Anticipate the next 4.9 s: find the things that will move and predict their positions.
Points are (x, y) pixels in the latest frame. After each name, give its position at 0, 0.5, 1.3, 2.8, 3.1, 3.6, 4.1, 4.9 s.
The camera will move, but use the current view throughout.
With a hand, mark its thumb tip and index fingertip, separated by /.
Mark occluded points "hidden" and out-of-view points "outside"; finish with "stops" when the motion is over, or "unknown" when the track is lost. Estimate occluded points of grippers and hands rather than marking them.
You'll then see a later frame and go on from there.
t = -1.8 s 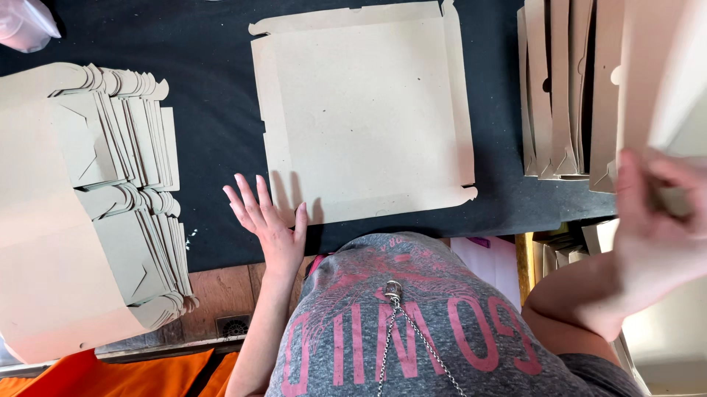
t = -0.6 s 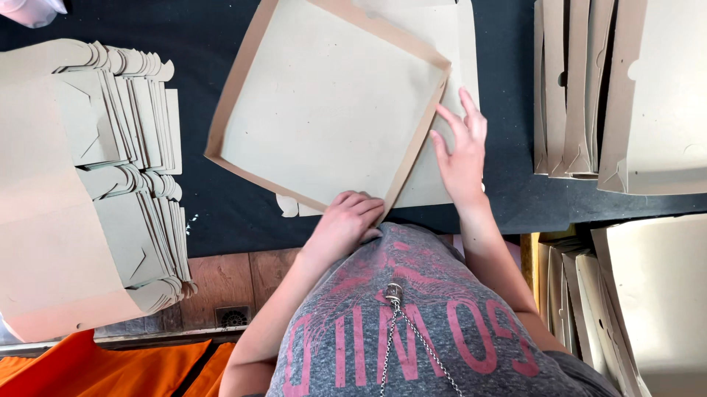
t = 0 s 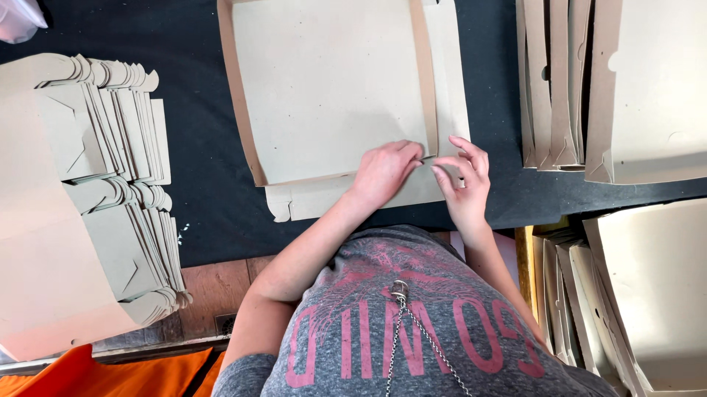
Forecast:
cardboard pizza box tray: (331, 79) (328, 81) (327, 83) (355, 81) (351, 79) (349, 83) (359, 82) (361, 93)
left hand: (418, 163)/(416, 163) (413, 156)/(411, 159) (414, 154)/(408, 159) (423, 164)/(427, 165) (416, 166)/(428, 164) (424, 168)/(426, 170) (421, 167)/(424, 162) (378, 204)/(374, 198)
right hand: (434, 166)/(435, 161) (427, 154)/(430, 154) (426, 158)/(429, 158) (442, 171)/(445, 165) (438, 164)/(441, 164) (437, 167)/(440, 166) (464, 165)/(465, 164) (465, 166)/(467, 152)

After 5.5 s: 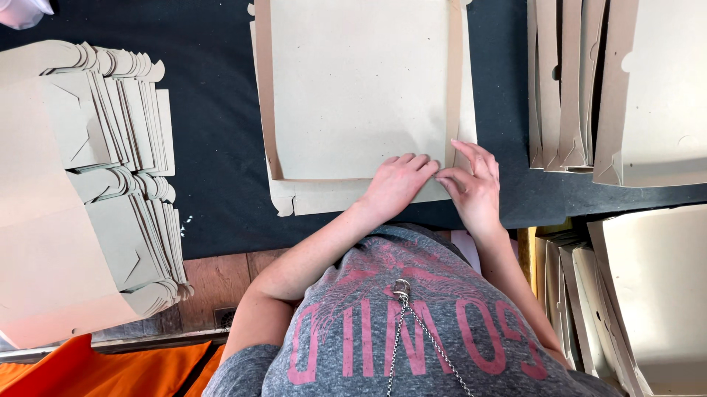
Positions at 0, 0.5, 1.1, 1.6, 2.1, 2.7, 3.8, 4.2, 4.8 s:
cardboard pizza box tray: (360, 82) (362, 82) (364, 81) (362, 84) (364, 77) (366, 82) (368, 80) (365, 83) (389, 7)
left hand: (430, 175)/(431, 170) (429, 173)/(431, 170) (428, 175)/(429, 170) (271, 161)/(275, 153) (403, 193)/(396, 190) (431, 182)/(426, 180) (230, 97)/(245, 77) (248, 75)/(262, 61) (200, 21)/(197, 18)
right hand: (436, 176)/(441, 177) (439, 176)/(443, 177) (460, 185)/(463, 182) (475, 170)/(470, 165) (428, 197)/(433, 190) (444, 178)/(448, 181) (483, 129)/(462, 115) (477, 85)/(468, 60) (549, 30)/(551, 32)

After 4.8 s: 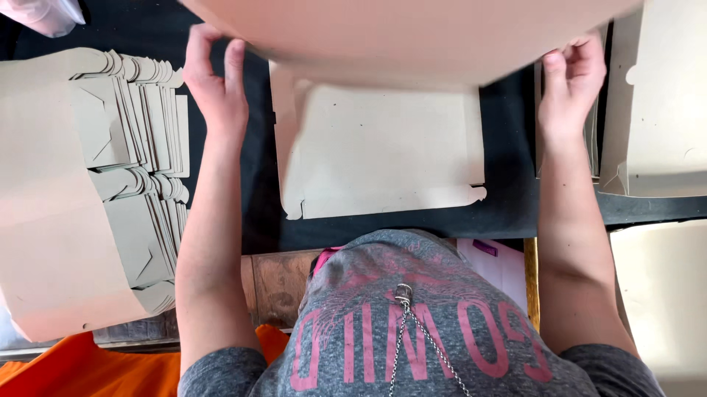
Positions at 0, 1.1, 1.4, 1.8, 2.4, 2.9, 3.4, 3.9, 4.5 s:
cardboard pizza box tray: (403, 28) (375, 108) (376, 108) (372, 111) (372, 110) (373, 109) (333, 204) stops
cardboard pizza box tray: (669, 101) (669, 101) (669, 101) (669, 101) (669, 101) (669, 101) (679, 105) (683, 107) (411, 107)
left hand: (228, 38)/(226, 35) (307, 174)/(281, 147) (311, 173)/(302, 146) (377, 183)/(361, 141) (375, 182)/(358, 140) (378, 182)/(359, 140) (363, 179)/(351, 146) (358, 179)/(351, 152) (352, 241)/(260, 219)
right hand: (555, 50)/(557, 52) (467, 164)/(498, 132) (461, 162)/(487, 134) (425, 153)/(438, 125) (381, 50)/(411, 17) (396, 177)/(395, 143) (692, 181)/outside outside (532, 173)/(552, 131)

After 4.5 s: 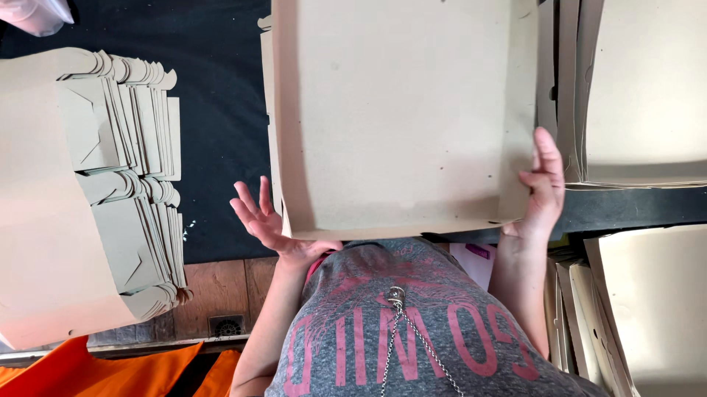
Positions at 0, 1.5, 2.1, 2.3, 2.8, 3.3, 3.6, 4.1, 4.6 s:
cardboard pizza box tray: (407, 110) (359, 97) (360, 100) (360, 102) (362, 100) (355, 115) (350, 112) (355, 100) (353, 102)
left hand: (347, 246)/(253, 223) (422, 178)/(434, 172) (432, 182)/(430, 183) (432, 179)/(431, 183) (433, 179)/(433, 179) (297, 197)/(294, 197) (377, 215)/(371, 214) (422, 182)/(427, 179) (421, 178)/(430, 175)
right hand: (527, 177)/(546, 136) (442, 182)/(443, 181) (443, 185)/(445, 185) (446, 184)/(448, 184) (459, 185)/(463, 187) (478, 162)/(474, 154) (473, 148)/(470, 134) (449, 183)/(450, 180) (438, 178)/(442, 179)

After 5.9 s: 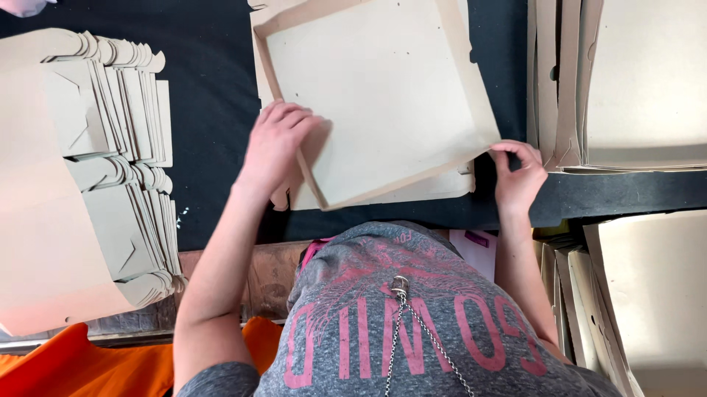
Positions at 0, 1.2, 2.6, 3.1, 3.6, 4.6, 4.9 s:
cardboard pizza box tray: (373, 94) (345, 87) (364, 88) (370, 83) (369, 83) (375, 83) (385, 67)
left hand: (313, 136)/(323, 130) (420, 170)/(423, 168) (382, 192)/(379, 190) (423, 172)/(437, 167) (420, 171)/(433, 167) (398, 187)/(412, 171) (299, 159)/(317, 134)
right hand: (493, 148)/(491, 149) (438, 168)/(442, 170) (473, 141)/(496, 111) (447, 176)/(444, 175) (457, 170)/(451, 173) (462, 184)/(465, 179) (499, 153)/(528, 139)

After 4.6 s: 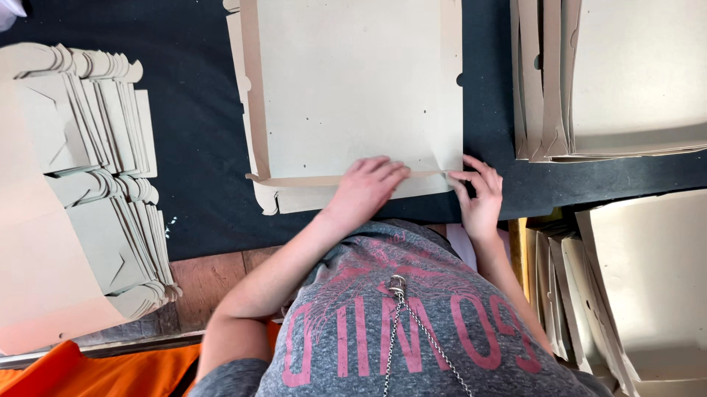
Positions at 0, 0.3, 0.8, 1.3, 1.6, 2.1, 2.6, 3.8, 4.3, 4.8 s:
cardboard pizza box tray: (356, 79) (363, 63) (303, 55) (363, 96) (349, 89) (343, 94) stops
left hand: (385, 184)/(399, 167) (282, 162)/(298, 136) (172, 115)/(175, 112) (281, 164)/(263, 162) (276, 170)/(244, 155) (306, 165)/(282, 127) (373, 176)/(353, 127) (337, 87)/(319, 43) (311, 46)/(287, 0) (319, 162)/(308, 131)
right hand: (449, 177)/(452, 172) (483, 147)/(511, 131) (465, 85)/(467, 68) (445, 140)/(467, 117) (437, 129)/(470, 97) (432, 130)/(461, 104) (401, 132)/(410, 104) (333, 31)/outside (346, 34)/outside (379, 144)/(379, 106)

